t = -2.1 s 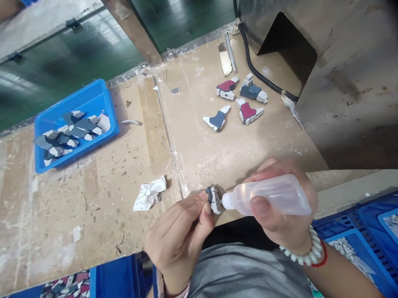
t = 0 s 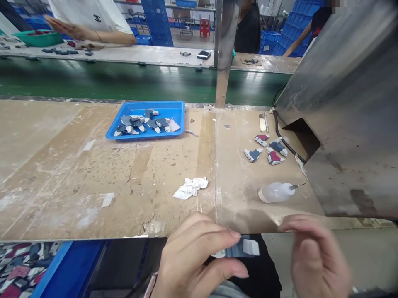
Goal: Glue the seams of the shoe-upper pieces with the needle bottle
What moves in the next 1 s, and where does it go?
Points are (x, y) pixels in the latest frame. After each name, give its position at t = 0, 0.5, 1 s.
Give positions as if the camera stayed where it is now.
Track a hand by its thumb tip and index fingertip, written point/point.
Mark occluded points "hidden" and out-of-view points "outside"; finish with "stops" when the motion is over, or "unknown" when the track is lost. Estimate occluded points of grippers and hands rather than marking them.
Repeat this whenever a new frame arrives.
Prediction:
grey-blue and white shoe piece: (241, 248) (261, 273) outside
left hand: (253, 274)/(242, 242) outside/(263, 265) outside/(278, 289)
right hand: (299, 238)/(286, 224) outside/(241, 263) unknown

